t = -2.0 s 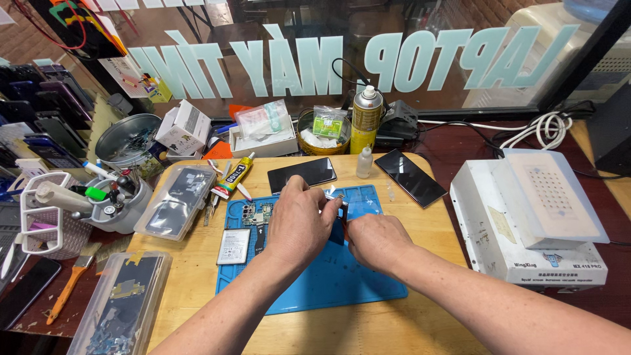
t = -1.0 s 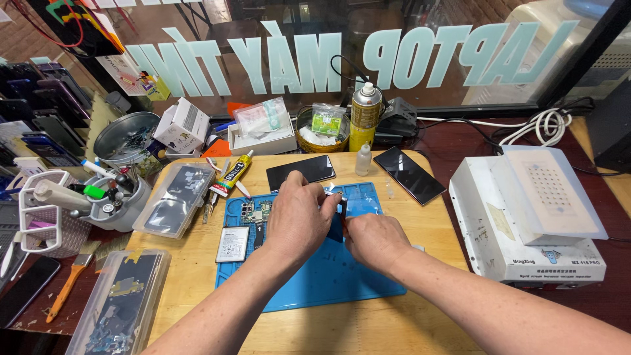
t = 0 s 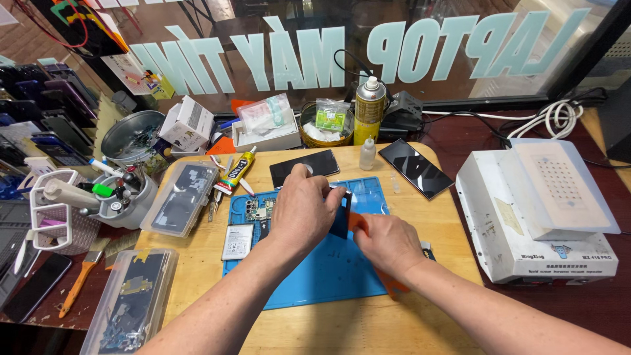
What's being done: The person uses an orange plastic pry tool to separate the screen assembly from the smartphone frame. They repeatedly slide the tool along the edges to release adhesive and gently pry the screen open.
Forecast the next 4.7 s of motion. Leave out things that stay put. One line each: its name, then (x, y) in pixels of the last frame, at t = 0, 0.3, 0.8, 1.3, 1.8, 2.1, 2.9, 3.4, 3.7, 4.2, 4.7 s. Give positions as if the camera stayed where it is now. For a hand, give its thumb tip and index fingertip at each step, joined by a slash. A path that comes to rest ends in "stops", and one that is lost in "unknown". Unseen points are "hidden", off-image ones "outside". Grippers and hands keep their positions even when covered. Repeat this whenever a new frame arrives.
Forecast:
orange plastic pry sheet: (377, 254) (381, 259) (382, 277) (377, 262) (375, 267) (377, 265) (385, 274) stops
left hand: (343, 190)/(327, 194) (340, 196)/(326, 198) (331, 205)/(319, 207) (338, 197)/(323, 202) stops
right hand: (356, 229)/(362, 231) (359, 229)/(360, 225) (357, 243)/(362, 242) (353, 227)/(359, 226) (348, 229)/(353, 229) stops

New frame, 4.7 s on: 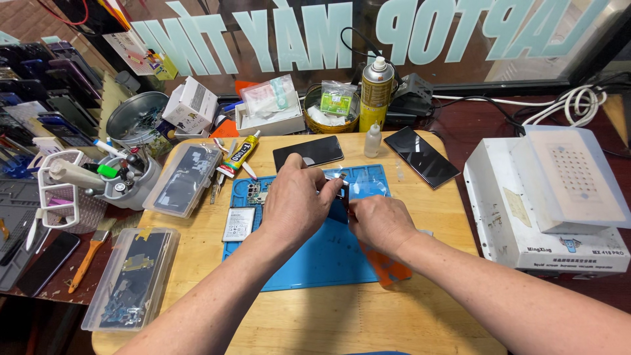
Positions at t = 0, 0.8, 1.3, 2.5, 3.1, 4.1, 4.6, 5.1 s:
black smartphone with screen assembly: (338, 205) (337, 204) (338, 204) (318, 207) (348, 211) (375, 219) (372, 218) (370, 217)
orange plastic pry sheet: (383, 258) (379, 256) (385, 255) (359, 237) (397, 270) (412, 274) (409, 291) (401, 286)
left hand: (340, 183)/(322, 187) (340, 182)/(323, 185) (337, 186)/(321, 190) (295, 189)/(303, 186) (344, 192)/(351, 183) (377, 219)/(378, 204) (371, 221)/(374, 207) (370, 218)/(373, 206)
right hand: (350, 220)/(353, 220) (351, 216)/(353, 217) (351, 214)/(355, 219) (355, 220)/(355, 204) (390, 245)/(384, 231) (407, 244)/(397, 230) (381, 232)/(387, 237) (381, 233)/(385, 234)

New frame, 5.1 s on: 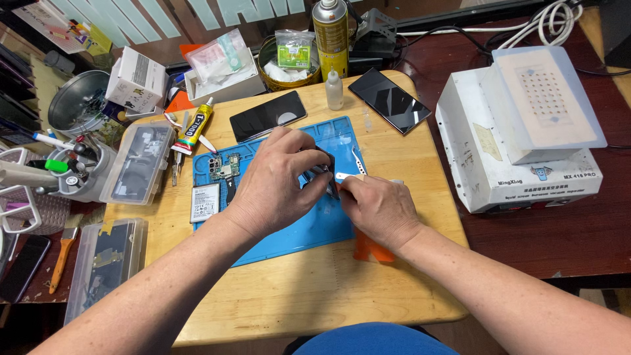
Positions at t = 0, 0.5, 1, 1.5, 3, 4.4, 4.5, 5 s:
black smartphone with screen assembly: (323, 177) (316, 177) (318, 177) (315, 175) (305, 170) (313, 171) stops
orange plastic pry sheet: (370, 243) (357, 247) (360, 245) (359, 246) (364, 154) (356, 162) stops
left hand: (324, 178)/(325, 165) (323, 179)/(323, 164) (321, 180)/(322, 165) (321, 178)/(321, 163) (303, 173)/(302, 162) (323, 180)/(309, 163) (323, 177)/(308, 156) (322, 178)/(309, 154)
right hand: (345, 192)/(349, 192) (339, 194)/(343, 194) (339, 193)/(343, 194) (341, 197)/(351, 203) (389, 150)/(400, 151) (318, 164)/(323, 161) (319, 165)/(323, 164) (318, 163)/(321, 155)

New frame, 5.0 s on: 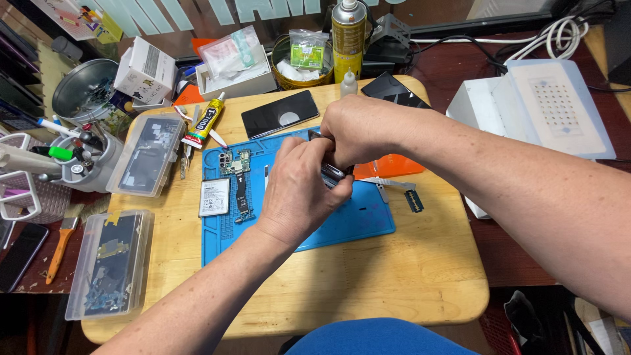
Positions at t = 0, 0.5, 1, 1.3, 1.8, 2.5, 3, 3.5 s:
black smartphone with screen assembly: (333, 170) (335, 163) (335, 162) (337, 162) stops
left hand: (345, 179)/(333, 155) (348, 182)/(338, 159) (349, 181)/(337, 162) (349, 183)/(339, 161) (349, 181)/(339, 162) (350, 181)/(343, 157) (350, 181)/(340, 131) (348, 182)/(338, 133)
right hand: (339, 164)/(342, 156) (340, 168)/(348, 155) stops

